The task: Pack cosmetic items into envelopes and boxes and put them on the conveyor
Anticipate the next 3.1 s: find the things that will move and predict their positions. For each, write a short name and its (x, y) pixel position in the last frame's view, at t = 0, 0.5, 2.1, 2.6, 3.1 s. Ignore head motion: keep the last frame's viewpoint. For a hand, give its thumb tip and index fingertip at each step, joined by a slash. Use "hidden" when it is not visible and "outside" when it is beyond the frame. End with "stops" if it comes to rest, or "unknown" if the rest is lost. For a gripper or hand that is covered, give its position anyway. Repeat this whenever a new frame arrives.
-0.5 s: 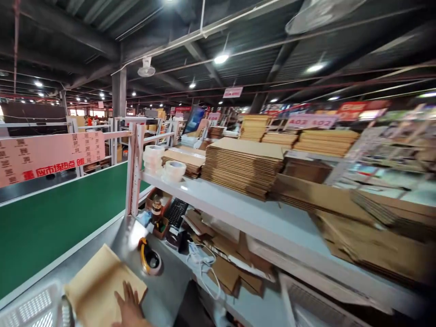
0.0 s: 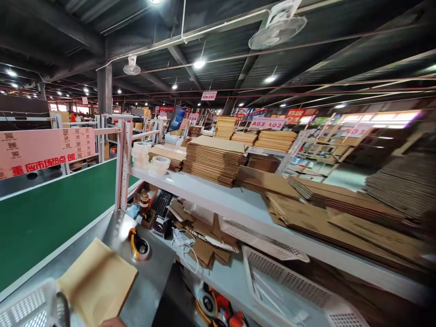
white shipping label: hidden (113, 314) (172, 286) (177, 285) (182, 283)

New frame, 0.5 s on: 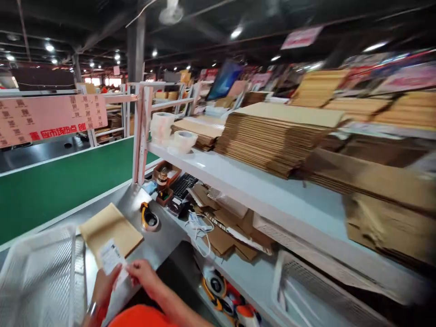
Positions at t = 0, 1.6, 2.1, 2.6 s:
white shipping label: (112, 261) (170, 259) (177, 260) (183, 260)
left hand: (123, 259)/(122, 265) (175, 272)/(174, 278) unknown
right hand: (122, 266)/(129, 277) (174, 270)/(169, 279) unknown

